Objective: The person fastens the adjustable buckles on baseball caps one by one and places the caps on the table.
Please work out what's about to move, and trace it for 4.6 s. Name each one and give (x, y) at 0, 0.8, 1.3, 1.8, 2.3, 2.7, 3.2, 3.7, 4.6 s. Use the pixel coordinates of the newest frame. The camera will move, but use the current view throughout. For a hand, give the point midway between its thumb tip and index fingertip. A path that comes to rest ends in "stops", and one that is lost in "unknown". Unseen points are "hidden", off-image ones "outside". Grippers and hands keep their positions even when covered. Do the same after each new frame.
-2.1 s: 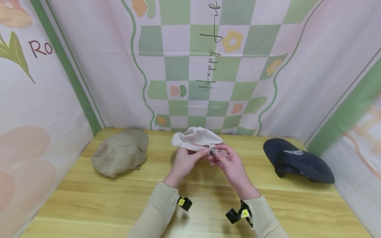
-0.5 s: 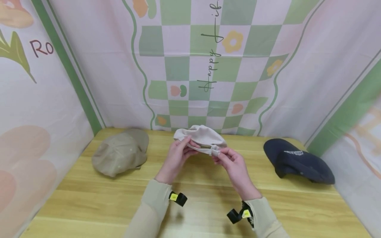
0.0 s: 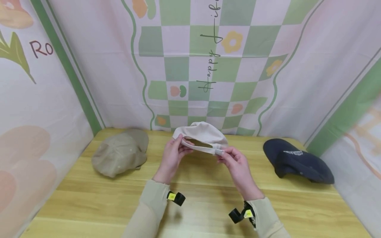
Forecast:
left hand: (192, 138) (192, 137) (192, 137) (193, 137) (195, 139) (197, 139) (199, 140) stops

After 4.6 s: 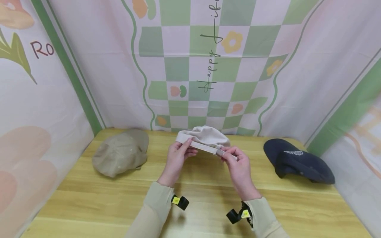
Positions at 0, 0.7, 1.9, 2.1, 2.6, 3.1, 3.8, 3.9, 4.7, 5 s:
right hand: (232, 154) (232, 155) (224, 156) (217, 158) (212, 156) (220, 150) (223, 148) stops

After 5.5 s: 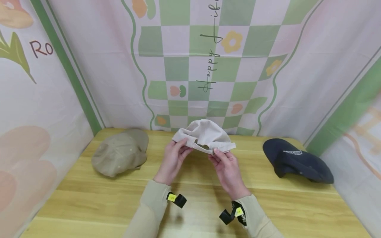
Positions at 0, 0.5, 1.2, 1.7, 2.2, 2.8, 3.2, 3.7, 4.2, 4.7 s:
white baseball cap: (203, 135) (203, 136) (204, 141) (203, 145) (202, 147) (202, 146) (200, 146) (199, 142) (200, 139) (189, 142)
left hand: (195, 136) (190, 132) (191, 133) (188, 134) (186, 132) (188, 134) (184, 131) (182, 132) (185, 133) (176, 131)
right hand: (222, 148) (222, 150) (228, 145) (231, 145) (233, 146) (234, 143) (229, 145) (231, 141) (231, 138) (218, 142)

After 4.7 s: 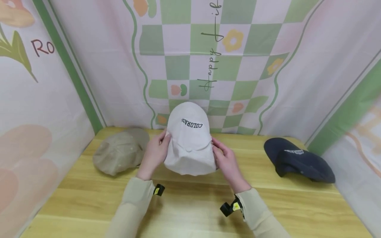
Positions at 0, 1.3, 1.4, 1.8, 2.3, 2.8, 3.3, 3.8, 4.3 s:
white baseball cap: (189, 141) (169, 152) (168, 152) (167, 156) (163, 156) stops
left hand: (177, 130) (156, 140) (156, 141) (154, 143) (151, 143) (153, 143) (161, 137) (173, 133) (189, 133)
right hand: (219, 141) (197, 150) (197, 151) (194, 153) (190, 152) (191, 152) (196, 150) (206, 145) (221, 140)

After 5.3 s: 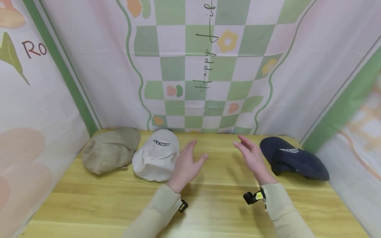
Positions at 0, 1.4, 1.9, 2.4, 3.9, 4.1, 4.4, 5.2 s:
navy baseball cap: (293, 159) (293, 159) (287, 158) (282, 157) (258, 157) (258, 157) (258, 156) (254, 156)
left hand: (209, 146) (213, 152) (214, 153) (214, 153) (236, 141) (240, 144) (242, 152) (243, 154)
right hand: (245, 138) (295, 141) unknown

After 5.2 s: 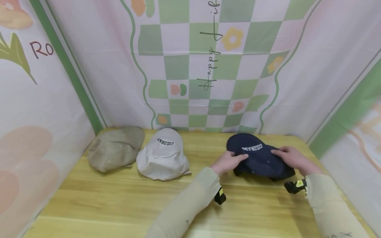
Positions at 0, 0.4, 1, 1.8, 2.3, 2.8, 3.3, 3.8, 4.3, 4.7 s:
navy baseball cap: (259, 157) (256, 150) (250, 146) (236, 149) (232, 147) (227, 149) (222, 149) (220, 143) (219, 141) (220, 137)
left hand: (248, 154) (240, 148) (233, 154) (220, 142) (217, 140) (214, 144) (212, 142) (213, 146) (211, 147) (211, 140)
right hand: (282, 152) (282, 146) (277, 142) (265, 141) unknown

